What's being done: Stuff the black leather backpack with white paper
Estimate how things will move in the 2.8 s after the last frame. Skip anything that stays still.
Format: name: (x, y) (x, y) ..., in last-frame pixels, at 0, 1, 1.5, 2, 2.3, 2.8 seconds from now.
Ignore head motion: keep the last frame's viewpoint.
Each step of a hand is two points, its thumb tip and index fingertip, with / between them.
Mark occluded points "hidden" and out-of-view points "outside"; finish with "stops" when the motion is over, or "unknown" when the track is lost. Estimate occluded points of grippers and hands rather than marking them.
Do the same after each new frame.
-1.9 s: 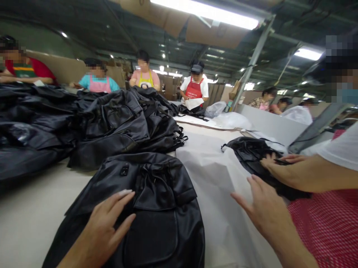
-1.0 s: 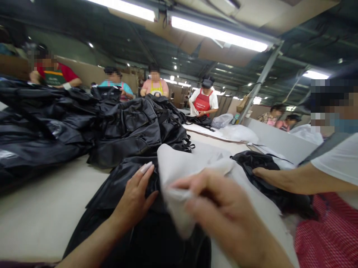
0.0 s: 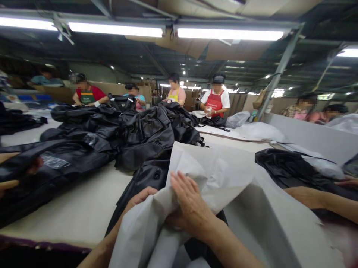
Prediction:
black leather backpack: (147, 186) (147, 186) (147, 186) (163, 242) (157, 242) (155, 247)
white stuffing paper sheet: (196, 205) (177, 217) (195, 231) (209, 243) (191, 245) (192, 236)
left hand: (158, 202)/(159, 203) (176, 226)/(177, 206) outside (171, 207)/(176, 204) (169, 196)/(174, 192) (174, 201)/(173, 203)
right hand: (172, 213)/(171, 182) (176, 190)/(177, 170) unknown

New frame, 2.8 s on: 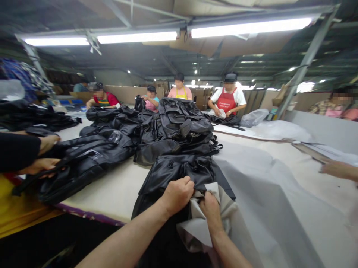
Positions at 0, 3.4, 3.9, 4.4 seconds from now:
black leather backpack: (180, 214) (165, 215) (158, 211) (161, 206)
white stuffing paper sheet: (207, 220) hidden (207, 226) (209, 242)
left hand: (191, 187)/(190, 189) (179, 183)/(171, 178) (178, 183)/(175, 173) (181, 206)/(185, 206)

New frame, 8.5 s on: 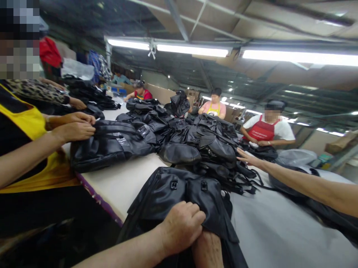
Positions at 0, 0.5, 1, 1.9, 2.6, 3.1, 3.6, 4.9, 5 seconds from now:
black leather backpack: (182, 227) (184, 229) (178, 232) (184, 228) (190, 242) (190, 248) (183, 236) (185, 215) (185, 215)
left hand: (199, 222)/(199, 224) (208, 226)/(206, 230) (170, 225)/(173, 213) (162, 202)/(175, 186) outside outside (172, 184)/(177, 182) (183, 177)/(184, 179) (184, 172)/(183, 179)

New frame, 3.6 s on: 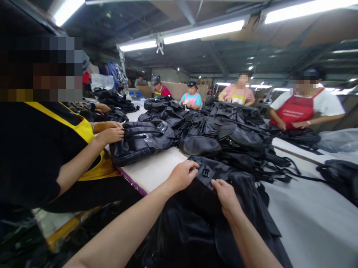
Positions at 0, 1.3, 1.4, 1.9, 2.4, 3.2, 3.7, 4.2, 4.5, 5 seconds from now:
black leather backpack: (210, 217) (210, 199) (210, 200) (213, 199) (212, 203) (210, 201) (211, 200) (210, 197) (210, 196) (209, 200)
left hand: (195, 172)/(199, 170) (204, 165)/(206, 167) (205, 160)/(205, 167) (211, 175)/(212, 177) (206, 168)/(207, 170) (201, 173)/(207, 174) (201, 174)/(209, 173) (201, 175)/(208, 174) (202, 175)/(208, 173) (201, 176)/(202, 169)
right hand: (212, 179)/(212, 185) (207, 169)/(209, 175) (207, 167)/(208, 174) (209, 178)/(206, 170) (207, 195)/(202, 189) (213, 192)/(204, 187) (213, 191)/(204, 185) (212, 193)/(203, 187) (211, 190)/(203, 185) (209, 166)/(205, 164)

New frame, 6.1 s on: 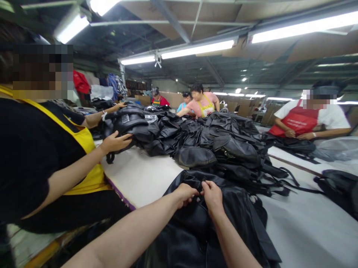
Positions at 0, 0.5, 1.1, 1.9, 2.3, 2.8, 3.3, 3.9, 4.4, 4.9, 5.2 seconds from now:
black leather backpack: (204, 225) (205, 223) (203, 217) (201, 216) (199, 216) (196, 214) (197, 215) (199, 219) (207, 245) (211, 247) (211, 244)
left hand: (198, 194)/(196, 195) (196, 197)/(196, 197) (196, 193)/(195, 196) (194, 195)/(194, 198) (193, 197)/(192, 199) (192, 197)/(192, 200) (191, 197)/(192, 199) (192, 194)/(192, 197) (195, 189)/(193, 192) (212, 203)/(214, 196) (223, 195)/(220, 199)
right hand: (204, 183)/(201, 184) (200, 193)/(202, 200) (200, 190)/(201, 195) (199, 192)/(199, 195) (197, 192)/(198, 193) (195, 190)/(199, 189) (194, 189)/(197, 190) (207, 184)/(205, 185) outside outside/(225, 262) (241, 224)/(240, 236)

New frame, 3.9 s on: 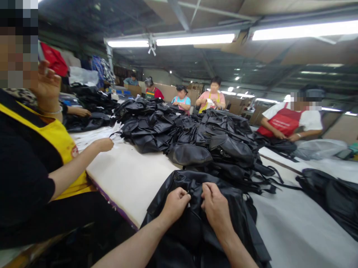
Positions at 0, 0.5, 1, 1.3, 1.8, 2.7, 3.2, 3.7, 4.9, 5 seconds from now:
black leather backpack: (197, 223) (204, 249) (211, 255) (209, 250) (206, 237) (200, 234) (199, 233) (200, 232) (200, 234) (201, 236)
left hand: (189, 196)/(188, 200) (191, 191)/(189, 193) (211, 206)/(212, 198) (221, 197)/(218, 201) (219, 193)/(214, 197) (220, 201)/(217, 207) (221, 212)/(224, 210) (222, 199)/(222, 208) (220, 205)/(218, 210) (218, 203)/(217, 208)
right hand: (206, 187)/(204, 187) outside outside (241, 229)/(239, 241) (235, 222)/(234, 234) (224, 197)/(221, 200) (221, 199)/(219, 196) (228, 231)/(220, 223) (227, 206)/(223, 201) (220, 192)/(217, 191)

